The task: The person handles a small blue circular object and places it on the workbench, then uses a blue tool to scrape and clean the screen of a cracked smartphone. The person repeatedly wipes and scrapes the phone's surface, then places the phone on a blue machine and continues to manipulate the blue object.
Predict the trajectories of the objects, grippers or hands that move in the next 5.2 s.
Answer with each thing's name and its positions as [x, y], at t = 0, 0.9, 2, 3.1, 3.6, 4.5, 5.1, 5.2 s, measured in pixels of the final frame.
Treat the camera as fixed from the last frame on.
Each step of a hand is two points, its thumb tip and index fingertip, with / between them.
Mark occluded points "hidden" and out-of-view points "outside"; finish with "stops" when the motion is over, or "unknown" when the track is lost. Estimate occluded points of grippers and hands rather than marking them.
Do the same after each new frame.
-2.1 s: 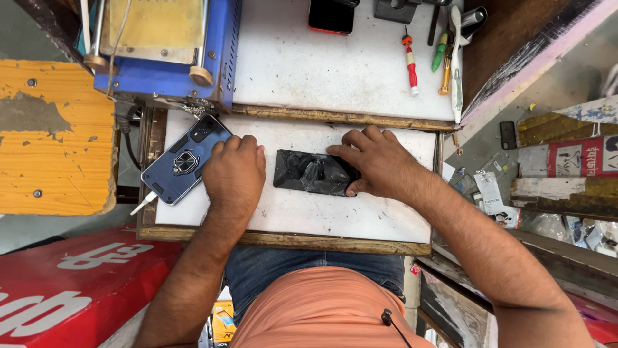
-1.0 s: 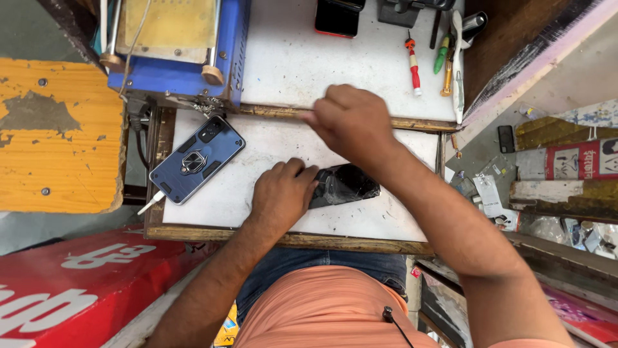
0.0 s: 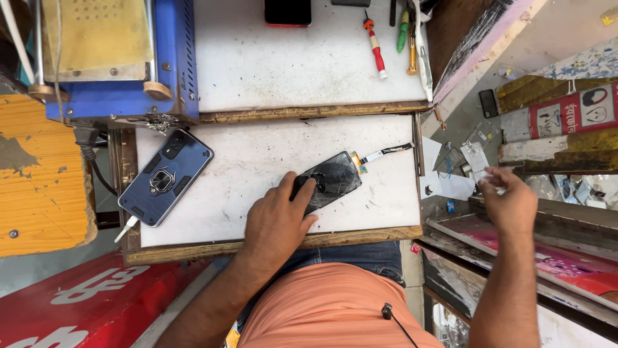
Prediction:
cracked black phone screen with flex cable: [323, 184] [299, 179] [323, 174] [311, 169] [307, 170] [306, 179] stops
small round blue wire spool with yellow label: hidden hidden [291, 194] [273, 183] [271, 213] [264, 235] [277, 210] [281, 206]
left hand: [313, 222]/[307, 181] [305, 203]/[298, 158] [313, 180]/[305, 178] [293, 170]/[290, 176] [283, 184]/[286, 186] [281, 251]/[287, 215] [285, 223]/[289, 175] [287, 222]/[290, 173]
right hand: [480, 171]/[490, 160] [387, 183]/[389, 169] [342, 152]/[347, 143] [474, 113]/[475, 109] [578, 144]/[581, 142] [314, 225]/[312, 237] [295, 214]/[297, 198] [291, 212]/[292, 201]

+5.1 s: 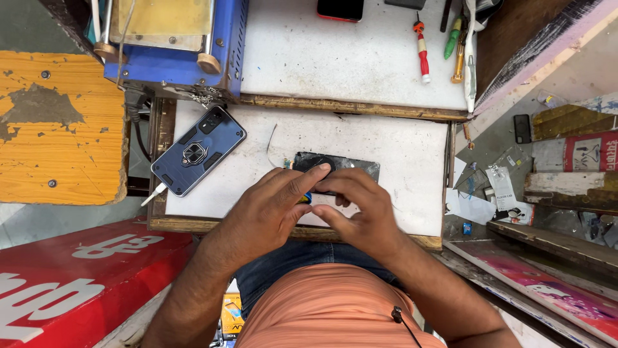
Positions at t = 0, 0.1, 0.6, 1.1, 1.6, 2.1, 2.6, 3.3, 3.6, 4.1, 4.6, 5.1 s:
cracked black phone screen with flex cable: [336, 168] [336, 168] [336, 168] [336, 168] [336, 168] [336, 168] [339, 173] [353, 172] stops
small round blue wire spool with yellow label: [304, 198] [308, 195] [296, 198] [308, 196] [303, 191] [276, 189] [294, 180] [243, 184] [257, 191] [277, 190] [274, 187] [285, 169]
left hand: [309, 213]/[322, 165] [310, 212]/[323, 164] [310, 209]/[315, 158] [316, 207]/[326, 155] [307, 202]/[316, 164] [281, 185]/[287, 179] [298, 172]/[299, 165] [248, 177]/[245, 167] [267, 187]/[269, 177] [282, 191]/[287, 174] [293, 193]/[287, 179] [296, 182]/[305, 157]
right hand: [319, 206]/[323, 191] [315, 204]/[319, 193] [341, 195]/[341, 187] [325, 200]/[328, 196] [401, 172]/[393, 176] [349, 194]/[361, 194] [353, 162]/[364, 167] [329, 194]/[341, 197] [360, 193]/[370, 190] [468, 156]/[448, 175] [354, 170]/[367, 176] [341, 140]/[345, 131]

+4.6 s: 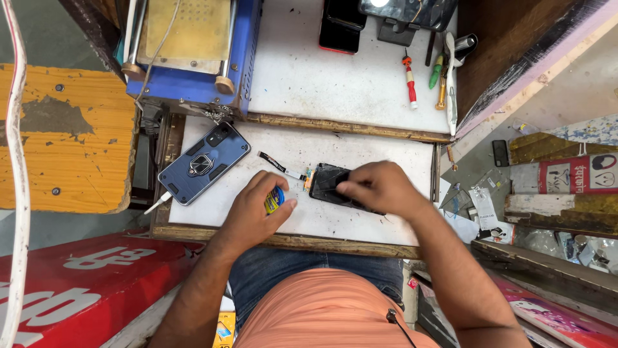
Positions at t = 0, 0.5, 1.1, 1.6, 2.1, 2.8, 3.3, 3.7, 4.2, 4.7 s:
small round blue wire spool with yellow label: [273, 200] [284, 183] [293, 200] [296, 201] stops
left hand: [292, 205]/[286, 192] [294, 195]/[303, 173] [299, 197]/[301, 176] [317, 207]/[303, 177] [317, 209]/[305, 182] [317, 207]/[303, 186] [317, 207]/[302, 188] [318, 208]/[301, 191] [319, 207]/[303, 187] [318, 208]/[308, 186]
right hand: [348, 185]/[359, 191] [336, 157]/[340, 150] [334, 163]/[350, 159] [334, 162]/[352, 159] [339, 165]/[355, 166] [345, 168]/[357, 170] [350, 169]/[360, 172] [351, 170]/[362, 173] [354, 169]/[366, 173] [356, 164]/[370, 165]

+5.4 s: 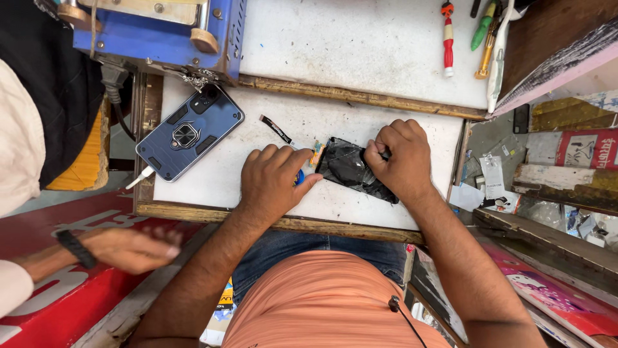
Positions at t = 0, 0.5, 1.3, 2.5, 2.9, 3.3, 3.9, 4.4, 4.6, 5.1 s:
right hand: [371, 143]/[383, 150] [374, 145]/[383, 152] [374, 140]/[384, 149] [372, 139]/[385, 149] [373, 138]/[386, 148] [375, 138]/[390, 149] [380, 140]/[393, 150] stops

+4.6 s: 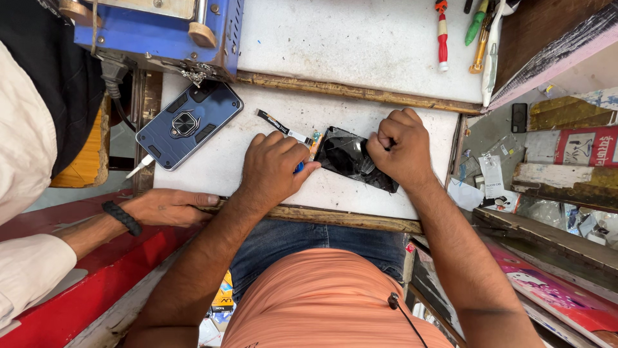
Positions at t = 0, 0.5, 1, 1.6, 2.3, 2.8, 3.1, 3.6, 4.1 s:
small round blue wire spool with yellow label: [299, 167] [299, 167] [299, 167] [300, 166] [299, 189] [296, 213] [297, 225] [283, 201] [265, 168]
left hand: [318, 170]/[306, 157] [318, 169]/[304, 160] [317, 169]/[304, 159] [320, 168]/[312, 150] [309, 177]/[309, 164] [309, 203]/[307, 190] [309, 214]/[307, 202] [285, 180]/[277, 156] [336, 175]/[343, 126]
right hand: [378, 138]/[392, 148] [378, 138]/[392, 147] [378, 139]/[392, 147] [372, 142]/[381, 116] [332, 170]/[348, 126] [331, 171]/[348, 127] [331, 172]/[348, 128] [352, 154]/[351, 131] [361, 136]/[369, 132]

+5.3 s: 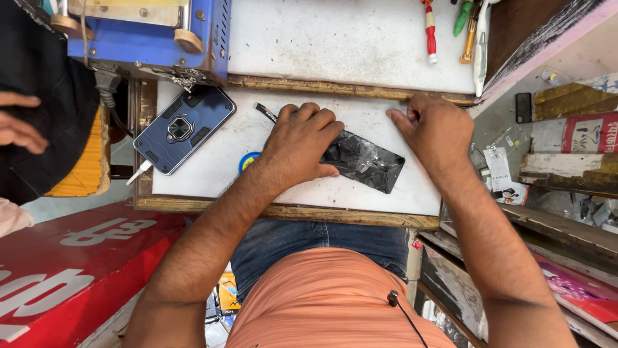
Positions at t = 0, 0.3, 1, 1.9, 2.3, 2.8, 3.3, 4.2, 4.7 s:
small round blue wire spool with yellow label: [251, 164] [251, 164] [251, 164] [251, 164] [269, 156] [290, 146] [311, 136] [293, 174] [285, 216]
left hand: [334, 179]/[338, 127] [334, 180]/[340, 127] [336, 181]/[340, 126] [336, 181]/[341, 127] [336, 183]/[339, 127] [336, 184]/[341, 129] [315, 163]/[317, 118] [302, 187]/[303, 157] [292, 225]/[293, 194]
right hand: [389, 117]/[416, 120] [393, 117]/[419, 123] [422, 161]/[448, 175] [456, 174]/[474, 190] [463, 200]/[486, 217] [456, 237]/[473, 255] [436, 197]/[443, 182] [325, 173]/[347, 130] [326, 173]/[347, 131]

